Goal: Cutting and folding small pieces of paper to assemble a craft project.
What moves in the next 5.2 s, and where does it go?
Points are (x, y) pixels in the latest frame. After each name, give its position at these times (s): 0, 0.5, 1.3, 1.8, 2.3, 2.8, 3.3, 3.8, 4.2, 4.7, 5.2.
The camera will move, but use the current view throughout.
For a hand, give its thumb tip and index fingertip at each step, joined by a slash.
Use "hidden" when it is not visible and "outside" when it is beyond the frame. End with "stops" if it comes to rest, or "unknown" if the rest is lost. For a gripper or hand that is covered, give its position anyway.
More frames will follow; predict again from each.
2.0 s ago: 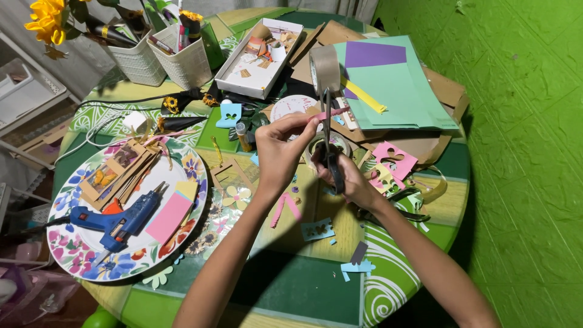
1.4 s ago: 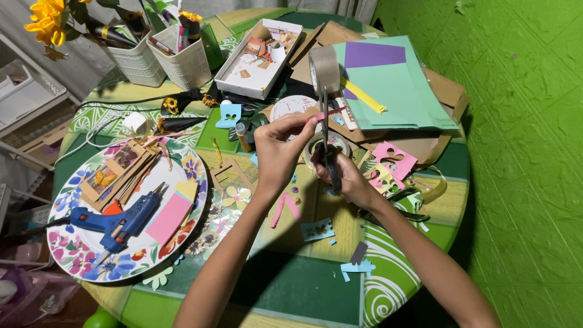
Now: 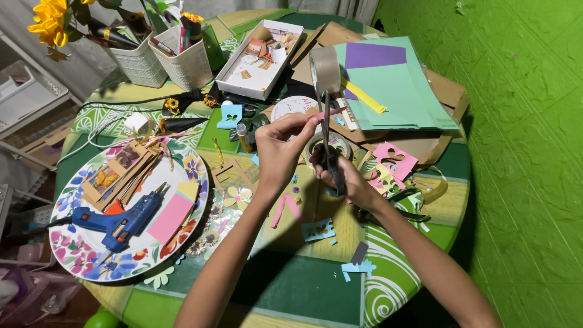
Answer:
black-handled scissors: (327, 147) (326, 146) (327, 147) (327, 147) (326, 147) (327, 147) (326, 145) (325, 147) (323, 145) (335, 156) (333, 151)
narrow pink paper strip: (330, 114) (330, 113) (331, 114) (331, 115) (331, 114) (331, 114) (330, 113) (330, 113) (329, 112) (343, 129) (341, 123)
left hand: (319, 122)/(318, 118) (319, 121)/(318, 117) (317, 120)/(317, 117) (322, 122)/(321, 119) (320, 122)/(321, 118) (320, 121)/(322, 116) (321, 121)/(321, 116) (320, 121)/(321, 116) (320, 121)/(320, 115) (331, 134)/(332, 131) (331, 129)/(331, 124)

